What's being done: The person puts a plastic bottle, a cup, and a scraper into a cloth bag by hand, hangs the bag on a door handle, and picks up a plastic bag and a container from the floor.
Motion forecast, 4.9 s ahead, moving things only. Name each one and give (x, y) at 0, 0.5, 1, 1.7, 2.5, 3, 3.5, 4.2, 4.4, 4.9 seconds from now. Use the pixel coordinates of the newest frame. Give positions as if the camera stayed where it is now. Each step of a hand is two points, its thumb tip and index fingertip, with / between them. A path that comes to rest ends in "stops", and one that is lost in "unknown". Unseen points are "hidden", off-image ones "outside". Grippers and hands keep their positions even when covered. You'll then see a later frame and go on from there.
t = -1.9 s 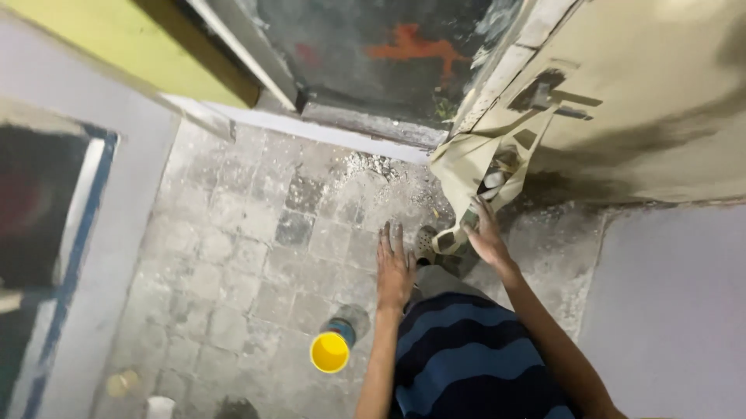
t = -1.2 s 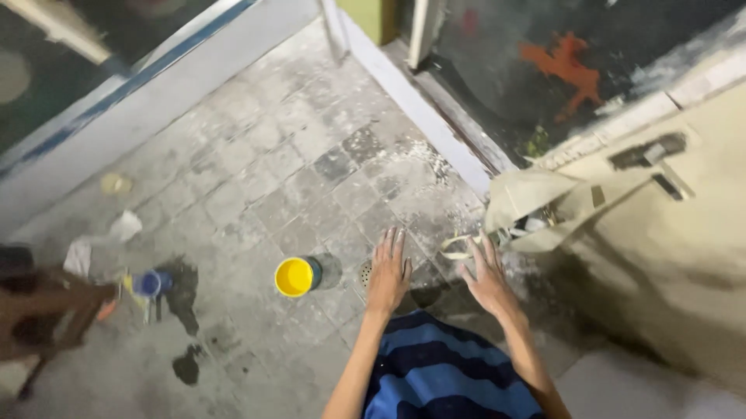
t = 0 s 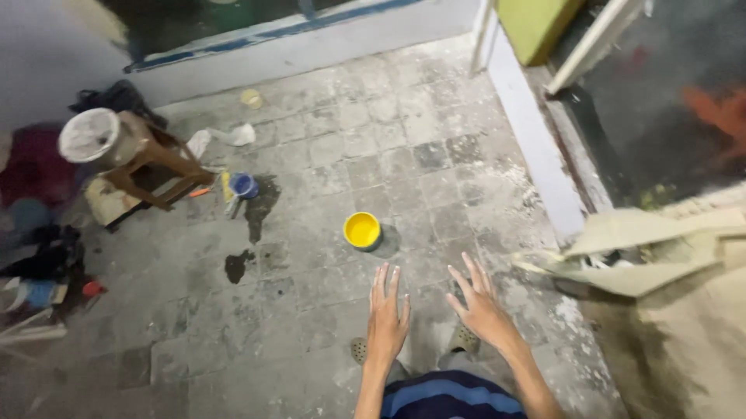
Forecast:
left hand: (407, 299)/(395, 268) (265, 303)/(249, 278) (175, 248)/(163, 233) (34, 254)/(22, 247) outside outside outside outside outside outside
right hand: (448, 298)/(450, 269) (332, 301)/(332, 273) (254, 229)/(251, 211) (78, 221)/(82, 216) outside outside outside outside outside outside

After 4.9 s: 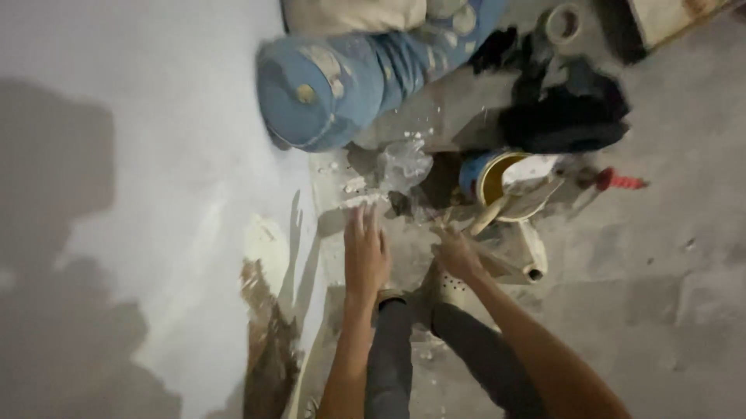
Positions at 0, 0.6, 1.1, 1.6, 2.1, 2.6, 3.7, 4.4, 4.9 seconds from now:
clear crumpled plastic bag: (403, 165) (399, 176) (394, 253) outside outside outside outside outside outside
left hand: (381, 229)/(372, 202) (392, 193)/(385, 182) (379, 296)/(368, 278) outside outside outside unknown
right hand: (436, 249)/(433, 232) (411, 220)/(409, 214) (425, 281)/(421, 274) outside outside outside outside outside outside

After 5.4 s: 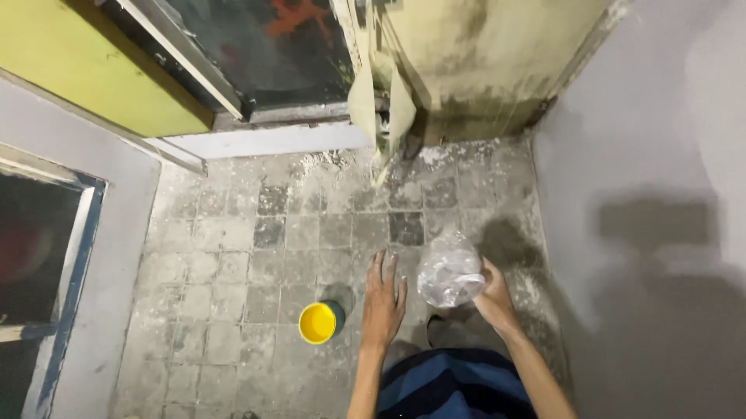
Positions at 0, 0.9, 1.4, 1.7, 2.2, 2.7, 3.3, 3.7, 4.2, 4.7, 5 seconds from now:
clear crumpled plastic bag: (450, 272) (372, 88) (381, 77) (372, 66) (386, 76) (384, 65) stops
cream cloth tote bag: (381, 105) (381, 105) (383, 115) (383, 111) (391, 116) (383, 104) (383, 97) stops
left hand: (404, 279)/(394, 252) (350, 99)/(347, 84) (350, 68)/(345, 56) (348, 72)/(342, 61) (345, 77)/(338, 66) (341, 92)/(336, 83) (340, 88)/(333, 77) (332, 92)/(325, 81) (342, 89)/(330, 77) (373, 117)/(354, 107) (361, 135)/(339, 128)
right hand: (459, 274)/(459, 253) (384, 104)/(384, 94) (396, 90)/(396, 93) (382, 78)/(383, 78) (390, 82)/(393, 80) (366, 79)/(368, 78) (373, 81)/(370, 90) (377, 77)/(377, 65) (371, 57)/(363, 47) (396, 71)/(380, 65) (374, 89)/(363, 85)

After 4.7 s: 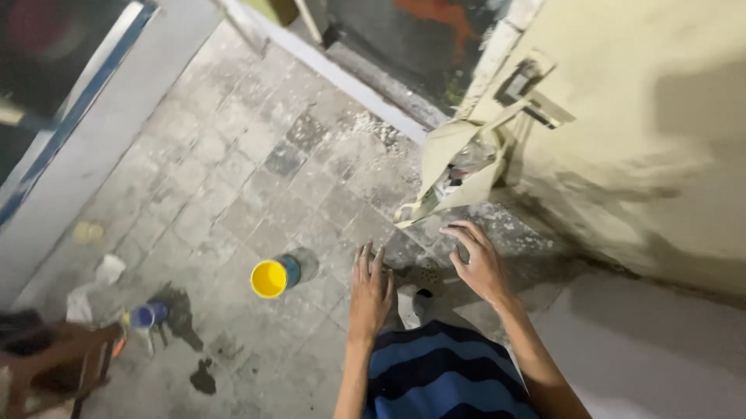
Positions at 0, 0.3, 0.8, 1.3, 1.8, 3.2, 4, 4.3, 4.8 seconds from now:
left hand: (391, 274)/(381, 247) (357, 302)/(340, 278) outside/(202, 413) outside outside outside outside outside outside
right hand: (453, 251)/(443, 230) (406, 271)/(399, 253) (276, 380)/(262, 371) outside outside outside outside outside outside

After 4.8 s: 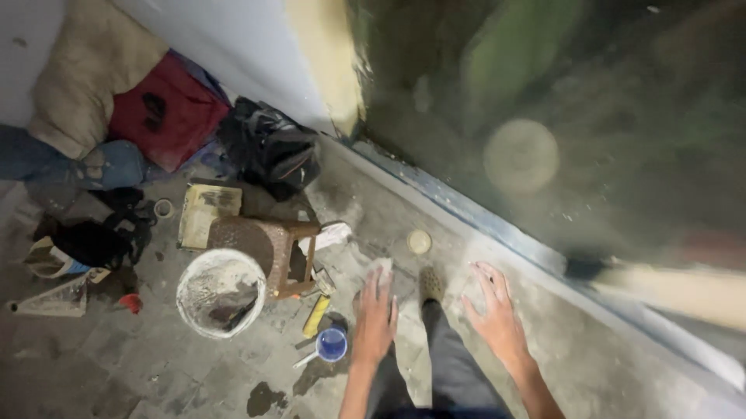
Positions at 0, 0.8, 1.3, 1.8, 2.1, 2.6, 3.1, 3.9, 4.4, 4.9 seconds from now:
small cream plastic container: (418, 242) (418, 244) (417, 252) (407, 296) (435, 360) outside outside outside outside outside
left hand: (394, 301)/(388, 272) (385, 261)/(378, 248) (388, 283)/(381, 271) (382, 329)/(365, 308) (392, 402)/(370, 378) outside outside outside outside outside
right hand: (462, 298)/(471, 265) (415, 257)/(413, 233) (419, 264)/(414, 235) (413, 326)/(399, 269) (433, 400)/(435, 324) outside/(467, 394) outside outside outside outside

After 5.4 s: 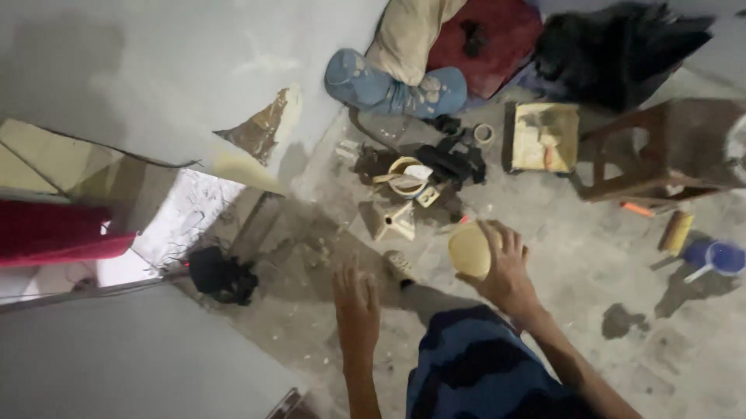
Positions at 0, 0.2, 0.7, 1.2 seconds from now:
small cream plastic container: (472, 249) (432, 210) (338, 165) (305, 130)
left hand: (372, 276)/(354, 252) (319, 240)/(306, 214) (243, 163)/(241, 141) (245, 109)/(250, 89)
right hand: (459, 278)/(481, 220) (419, 238)/(443, 184) (324, 187)/(357, 143) (287, 149)/(326, 114)

